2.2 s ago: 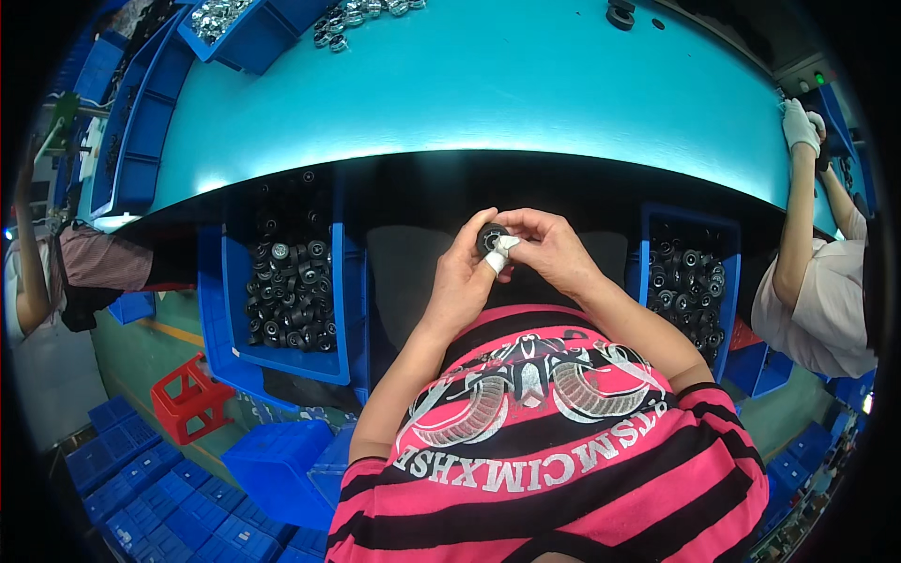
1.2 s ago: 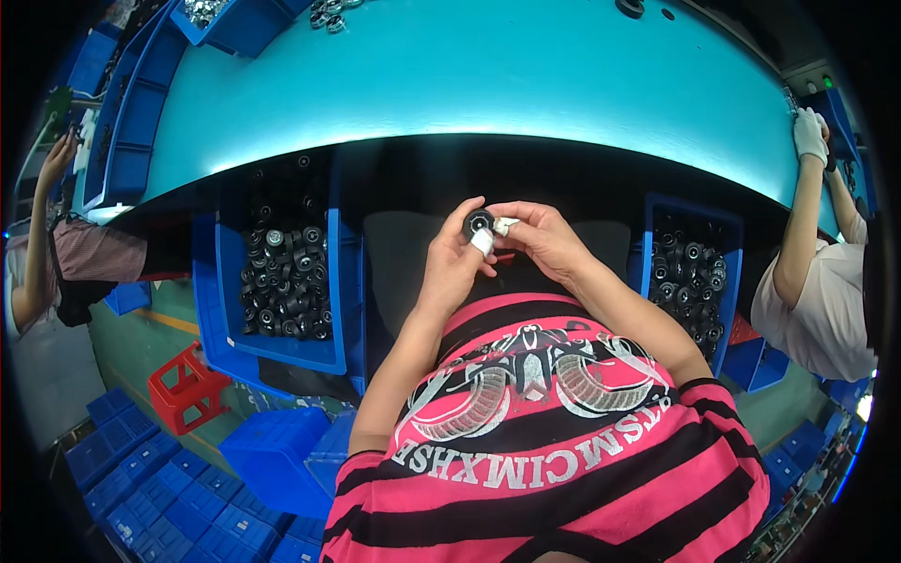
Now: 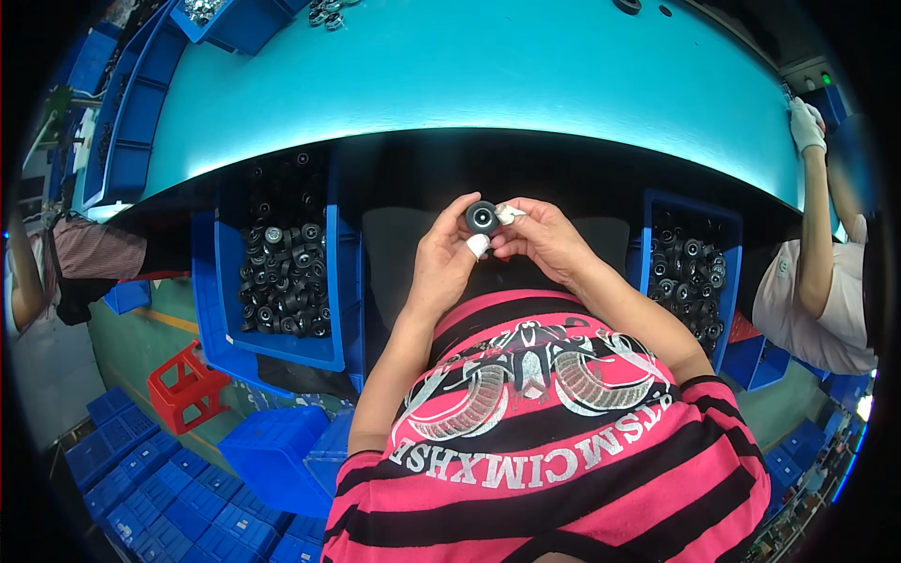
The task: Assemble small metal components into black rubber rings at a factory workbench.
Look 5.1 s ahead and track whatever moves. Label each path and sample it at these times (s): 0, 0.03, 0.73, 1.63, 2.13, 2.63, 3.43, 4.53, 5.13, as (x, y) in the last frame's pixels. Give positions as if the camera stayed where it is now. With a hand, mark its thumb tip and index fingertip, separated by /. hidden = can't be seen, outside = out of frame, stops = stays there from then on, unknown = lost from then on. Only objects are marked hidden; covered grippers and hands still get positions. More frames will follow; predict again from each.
black rubber ring: outside outside outside (476, 220) (457, 218) (437, 218) (459, 221) (470, 222) (456, 220)
shiny metal hub: hidden hidden hidden hidden hidden outside (484, 211) (479, 224) (455, 225)
left hand: (486, 241)/(478, 196) (485, 240)/(478, 196) (255, 305)/(233, 282) (433, 204)/(471, 171) (410, 213)/(442, 189) (386, 213)/(426, 207) (422, 214)/(438, 210) (454, 220)/(467, 204) (461, 222)/(457, 203)
right hand: (502, 212)/(491, 217) (503, 211)/(491, 217) (630, 50)/(635, 27) (490, 243)/(451, 167) (398, 28)/outside (402, 28)/(400, 12) (491, 228)/(479, 195) (498, 223)/(485, 212) (487, 221)/(476, 204)

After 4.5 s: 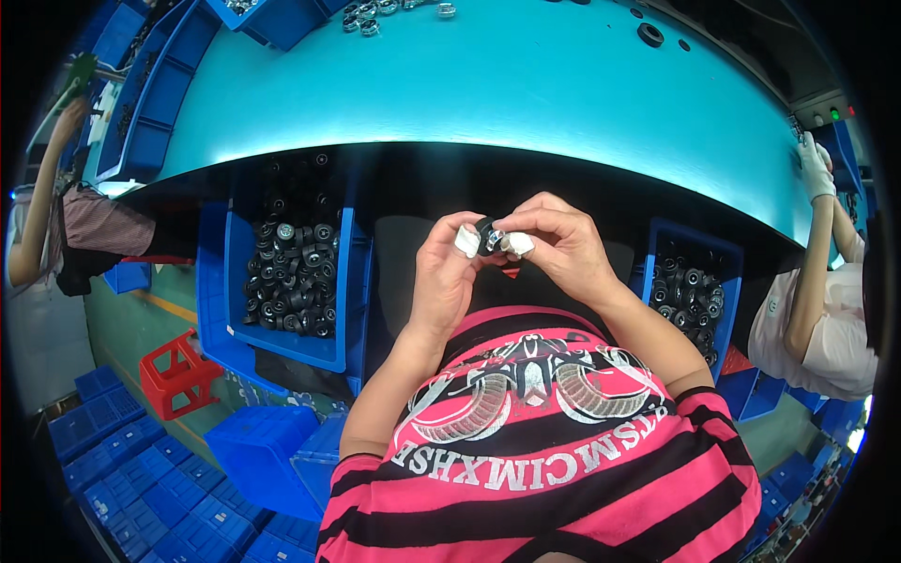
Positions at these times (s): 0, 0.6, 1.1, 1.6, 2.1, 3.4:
shiny metal hub: (494, 239) (471, 238) (469, 234) (473, 232) (484, 229) (480, 243)
left hand: (472, 234)/(484, 219) (477, 236)/(474, 218) (474, 230)/(471, 210) (480, 230)/(475, 205) (491, 246)/(480, 202) (493, 259)/(478, 220)
right hand: (512, 240)/(501, 229) (501, 237)/(492, 220) (490, 246)/(482, 226) (495, 243)/(485, 229) (497, 234)/(485, 222) (500, 230)/(485, 227)

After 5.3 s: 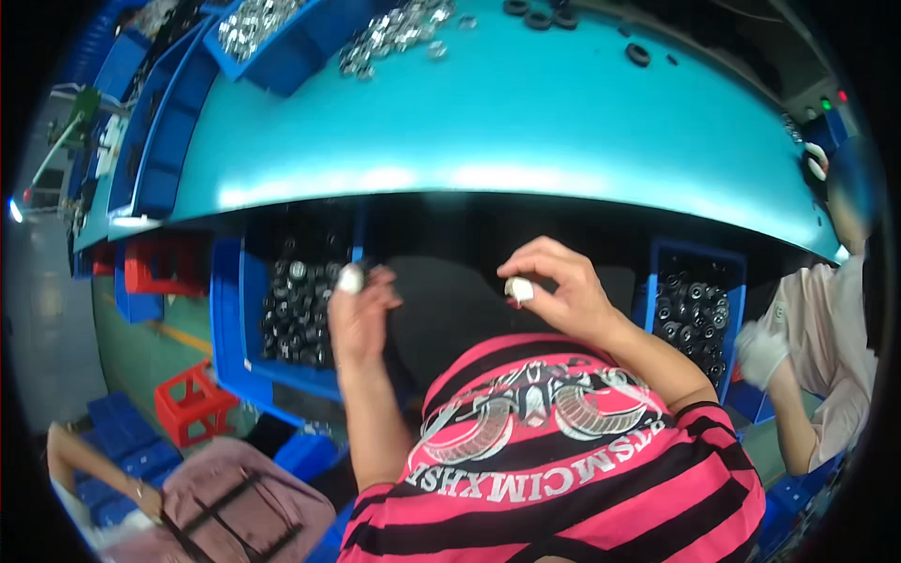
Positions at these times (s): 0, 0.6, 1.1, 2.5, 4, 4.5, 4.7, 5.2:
black rubber ring: (638, 55) (649, 55) (470, 279) (480, 281) (477, 269) (475, 272) (477, 270) (481, 276)
shiny metal hub: (436, 51) (436, 51) (436, 51) (496, 283) hidden hidden hidden hidden
left hand: (347, 278)/(375, 269) (370, 292)/(356, 271) (428, 276)/(461, 249) (491, 302)/(473, 261) (474, 267)/(476, 249) (472, 267)/(477, 255) (476, 266)/(480, 253) (482, 274)/(487, 261)
right hand: (517, 288)/(506, 274) (635, 60)/(647, 49) (481, 281)/(460, 245) (505, 298)/(496, 275) (493, 288)/(490, 263) (486, 286)/(483, 274) (488, 285)/(485, 276) (492, 282)/(484, 279)

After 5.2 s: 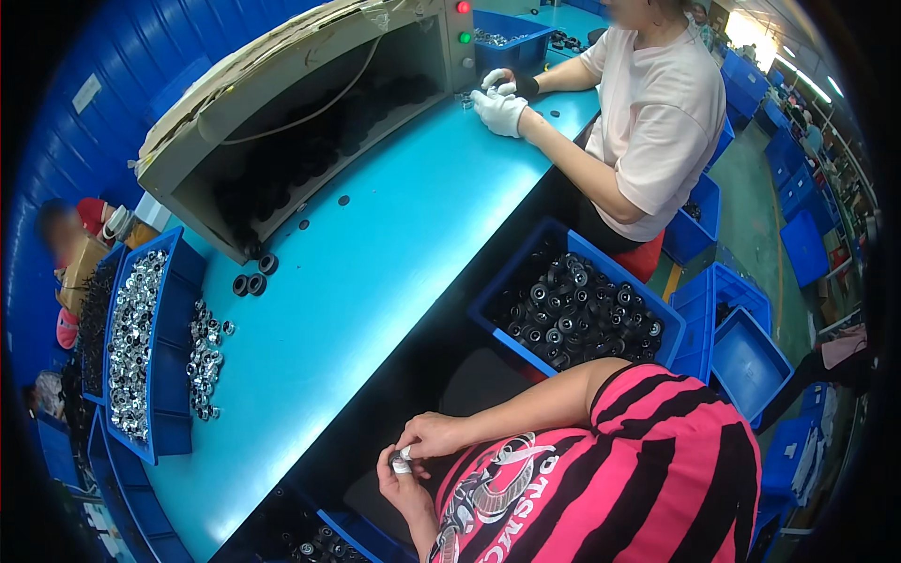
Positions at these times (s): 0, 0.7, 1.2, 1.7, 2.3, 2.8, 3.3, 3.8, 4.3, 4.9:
black rubber ring: (268, 263) (268, 263) (268, 263) (268, 263) (268, 263) (268, 263) (268, 263) (268, 263) (268, 263) (357, 460)
left hand: (398, 458)/(394, 447) (409, 458)/(399, 443) (424, 458)/(397, 440) (420, 456)/(393, 442) (410, 460)/(401, 452) (419, 459)/(391, 444) (420, 463)/(393, 452) (416, 470)/(391, 460) outside (327, 468)/(332, 431)
right hand: (407, 456)/(404, 458) (412, 449)/(406, 450) (414, 451)/(410, 447) (408, 452)/(402, 451) (414, 449)/(401, 447) (405, 439)/(399, 443) (409, 448)/(402, 453) (416, 461)/(406, 460) (299, 292)/(286, 277) (365, 469)/(328, 464)

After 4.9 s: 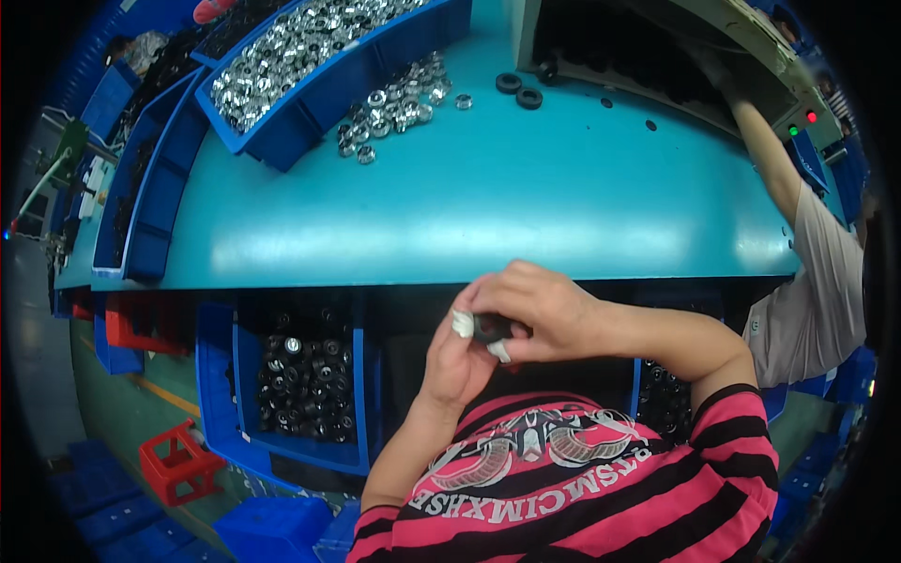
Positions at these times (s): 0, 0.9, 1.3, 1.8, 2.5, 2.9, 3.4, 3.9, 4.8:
black rubber ring: (491, 328) (461, 354) (460, 360) (472, 361) (483, 353) (477, 356) (475, 362) (487, 350) (491, 352)
shiny metal hub: (463, 101) (510, 186) (512, 338) (511, 353) (488, 355) (477, 358) (475, 362) (488, 349) (493, 351)
left hand: (454, 310)/(482, 279) (424, 344)/(457, 333) (421, 340)/(459, 358) (441, 345)/(463, 345) (469, 353)/(483, 332) (483, 356)/(480, 332) (478, 353)/(479, 337) (490, 360)/(481, 324) (488, 362)/(482, 327)
right hand: (498, 346)/(473, 311) (510, 186)/(501, 172) (516, 352)/(513, 324) (513, 366)/(508, 336) (503, 364)/(501, 355) (502, 367)/(502, 343) (495, 377)/(485, 352) (507, 353)/(493, 337) (498, 351)/(493, 344)

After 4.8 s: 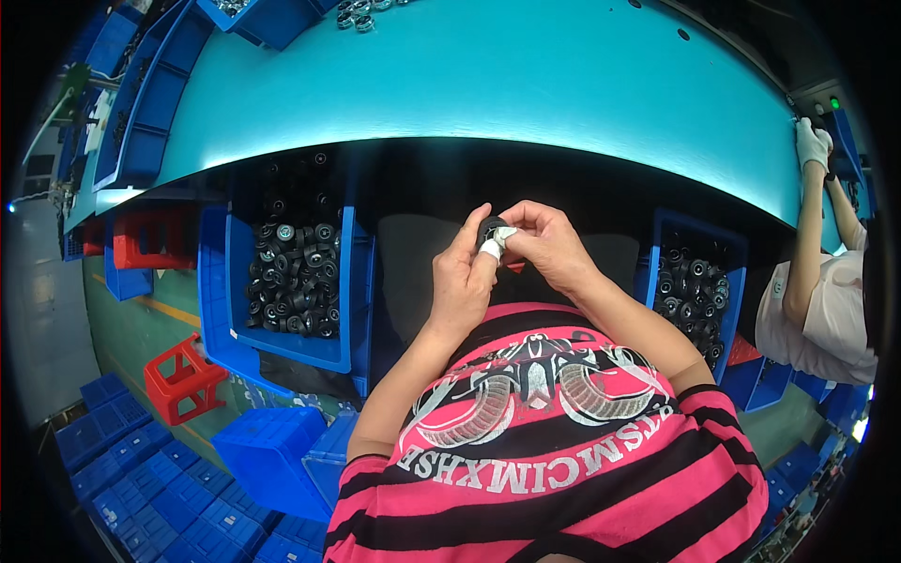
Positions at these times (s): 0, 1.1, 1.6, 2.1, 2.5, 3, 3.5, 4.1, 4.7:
black rubber ring: hidden hidden outside outside (461, 188) (426, 207) (454, 220) (487, 247) (486, 233)
shiny metal hub: hidden hidden hidden hidden hidden outside (494, 199) (506, 244) (527, 229)
left hand: (489, 249)/(487, 208) (489, 258)/(475, 214) (284, 277)/(256, 264) (448, 234)/(438, 196) (494, 219)/(465, 165) (467, 233)/(436, 183) (482, 242)/(462, 194) (515, 262)/(484, 231) (499, 254)/(486, 212)
right hand: (502, 237)/(497, 230) (505, 238)/(491, 226) (612, 30)/(604, 10) (576, 4)/outside (479, 141)/(476, 132) (450, 4)/outside (504, 216)/(492, 182) (511, 261)/(500, 235) (528, 250)/(520, 220)

